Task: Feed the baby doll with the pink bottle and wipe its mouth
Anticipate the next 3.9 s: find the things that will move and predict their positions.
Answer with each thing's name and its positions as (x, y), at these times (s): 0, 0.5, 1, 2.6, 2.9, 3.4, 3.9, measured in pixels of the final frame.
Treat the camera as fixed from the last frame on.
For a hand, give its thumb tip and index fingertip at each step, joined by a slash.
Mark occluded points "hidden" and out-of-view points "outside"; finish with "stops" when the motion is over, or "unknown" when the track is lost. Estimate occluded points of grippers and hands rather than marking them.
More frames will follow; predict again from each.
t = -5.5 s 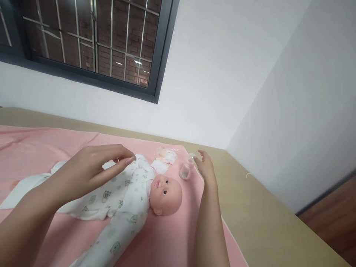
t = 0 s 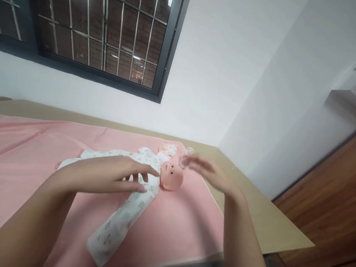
pink baby bottle: (184, 160) (184, 160) (184, 156) (121, 141) stops
clear bottle cap: (190, 151) (190, 151) (192, 147) (181, 161) stops
left hand: (143, 187)/(155, 179) (149, 159)/(156, 158) (151, 150)/(156, 146) (121, 145)/(122, 138) (121, 146)/(119, 139) unknown
right hand: (192, 166)/(182, 161) (186, 155)/(191, 146) (186, 150)/(193, 144) (178, 164)/(181, 157) (176, 163)/(183, 155) (182, 156)/(181, 155) (191, 155)/(186, 155)

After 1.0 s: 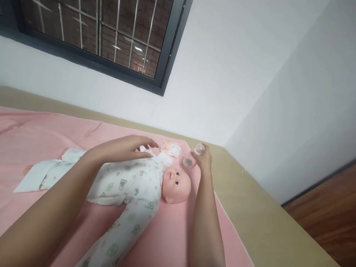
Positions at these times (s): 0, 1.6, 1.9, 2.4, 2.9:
pink baby bottle: (190, 159) (114, 140) stops
clear bottle cap: (199, 149) (185, 163) stops
left hand: (151, 155)/(157, 149) (114, 145)/(116, 135) (115, 146)/(114, 136) unknown
right hand: (193, 153)/(201, 145) (182, 168)/(186, 159) (180, 167)/(187, 157) (187, 159)/(185, 157) (199, 159)/(192, 158)

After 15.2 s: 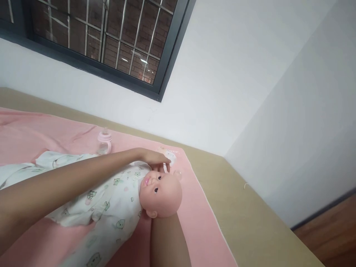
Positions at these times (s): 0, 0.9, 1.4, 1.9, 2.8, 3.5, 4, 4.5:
white wipe: (165, 167) hidden hidden (161, 167) (155, 151) (144, 166) (142, 170) (148, 179)

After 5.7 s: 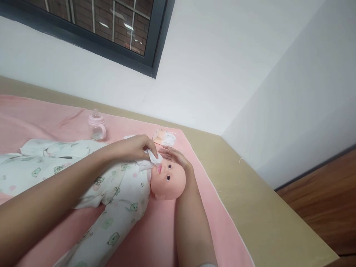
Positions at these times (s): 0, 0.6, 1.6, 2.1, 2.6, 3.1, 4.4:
white wipe: (155, 157) (158, 153) (160, 159) (157, 148) (152, 166) (150, 165) (157, 161)
left hand: (152, 161)/(156, 162) (156, 157)/(159, 159) (159, 160)/(162, 164) (154, 149)/(153, 151) (149, 162)/(155, 170) (145, 161)/(153, 168) (149, 154)/(162, 167)

